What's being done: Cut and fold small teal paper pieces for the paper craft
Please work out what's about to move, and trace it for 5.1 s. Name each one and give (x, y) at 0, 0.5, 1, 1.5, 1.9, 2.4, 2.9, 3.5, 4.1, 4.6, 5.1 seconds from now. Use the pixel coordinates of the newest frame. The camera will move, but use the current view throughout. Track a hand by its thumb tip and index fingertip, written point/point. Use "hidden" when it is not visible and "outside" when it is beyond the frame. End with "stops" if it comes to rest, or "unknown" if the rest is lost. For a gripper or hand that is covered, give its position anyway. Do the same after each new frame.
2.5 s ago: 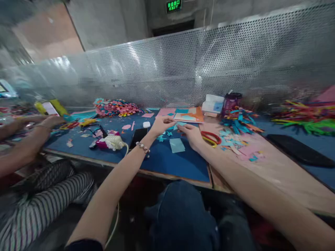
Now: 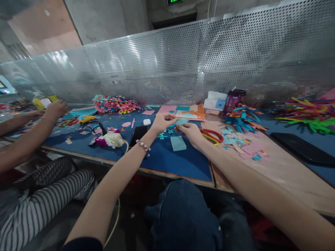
left hand: (178, 120)/(177, 119) (178, 120)/(177, 119) (178, 120)/(177, 119) (175, 116)/(173, 115) (178, 120)/(177, 119) (177, 118)/(176, 118) (177, 117)/(175, 117) (177, 117)/(176, 117) (179, 120)/(178, 119) (182, 121)/(180, 124) (183, 126)/(179, 131)
right hand: (175, 125)/(176, 129) (176, 125)/(176, 131) (176, 125)/(177, 130) (177, 125)/(176, 128) (177, 123)/(178, 130) (175, 123)/(176, 130) (175, 124)/(176, 129) (176, 125)/(177, 130) (180, 122)/(181, 128) (183, 121)/(185, 127) (185, 120)/(185, 124)

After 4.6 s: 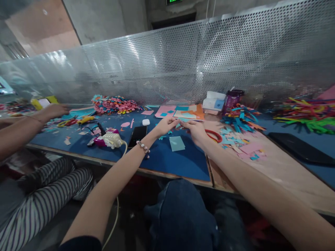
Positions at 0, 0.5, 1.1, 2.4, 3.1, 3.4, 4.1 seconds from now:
left hand: (181, 122)/(179, 124) (182, 126)/(178, 131) (180, 126)/(177, 130) (176, 119)/(178, 118) (179, 123)/(179, 123) stops
right hand: (181, 121)/(184, 127) (184, 120)/(184, 124) (191, 114)/(187, 122) (184, 120)/(181, 117) (182, 121)/(180, 118) (182, 122)/(180, 123) (183, 121)/(183, 122)

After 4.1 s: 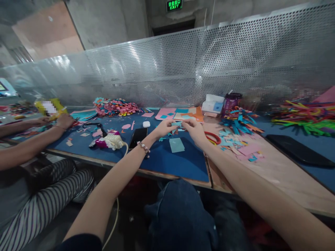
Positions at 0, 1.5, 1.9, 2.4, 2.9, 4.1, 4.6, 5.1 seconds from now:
left hand: (180, 127)/(179, 127) (179, 126)/(177, 127) (178, 124)/(176, 125) (178, 123)/(178, 126) (179, 128)/(178, 126) (176, 120)/(176, 125) (179, 127)/(178, 122) (179, 126)/(177, 122)

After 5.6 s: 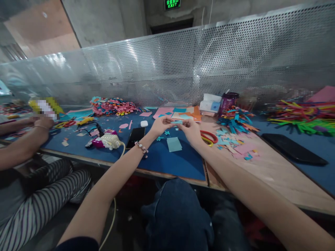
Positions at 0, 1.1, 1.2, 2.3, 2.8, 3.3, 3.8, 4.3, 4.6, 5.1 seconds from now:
small teal paper square: (177, 122) (177, 123) (177, 123) (177, 124) (178, 125) (178, 125) (178, 125) (178, 125) (177, 126) (177, 129)
left hand: (176, 125)/(173, 122) (175, 125)/(173, 122) (176, 125)/(173, 123) (175, 126)/(174, 123) (174, 127)/(174, 126) (175, 128)/(175, 126) (175, 125)/(175, 124) (175, 125)/(175, 124) (175, 123)/(175, 126) (176, 126)/(174, 130)
right hand: (178, 124)/(183, 124) (177, 123)/(180, 124) (177, 124)/(180, 124) (179, 125)/(176, 128) (176, 128)/(175, 130) (173, 130)/(173, 132) (174, 129)/(173, 131) (175, 128)/(174, 132) (174, 131)/(176, 135) (175, 134)/(178, 138)

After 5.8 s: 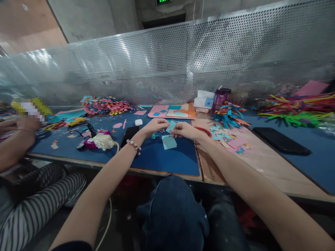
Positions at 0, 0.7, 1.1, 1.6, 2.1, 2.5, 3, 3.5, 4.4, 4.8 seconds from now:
small teal paper square: (171, 126) (170, 125) (170, 122) (170, 121) (172, 119) (173, 119) (174, 120) (173, 121) stops
left hand: (170, 124)/(169, 127) (170, 124)/(168, 123) (168, 123)/(166, 121) (168, 121)/(168, 120) (170, 122)/(170, 118) (170, 121)/(170, 118) (170, 121)/(170, 119) (170, 122)/(170, 121) stops
right hand: (170, 131)/(173, 135) (173, 125)/(171, 125) (174, 122)/(172, 114) (172, 123)/(171, 124) (171, 122)/(175, 120) (172, 122)/(172, 119) (173, 122)/(172, 121) (171, 122)/(173, 123) (172, 121)/(173, 124) (175, 118)/(174, 123)

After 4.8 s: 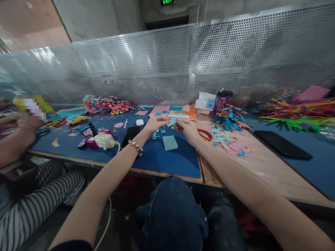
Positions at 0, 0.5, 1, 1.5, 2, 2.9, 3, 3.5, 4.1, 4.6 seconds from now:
right hand: (176, 119)/(175, 124) (172, 122)/(174, 127) (171, 123)/(171, 129) (170, 124)/(170, 130) (170, 126)/(171, 130) (171, 124)/(173, 127) (174, 124)/(173, 127) (174, 124)/(173, 124) (174, 127)/(171, 120) (174, 125)/(172, 127)

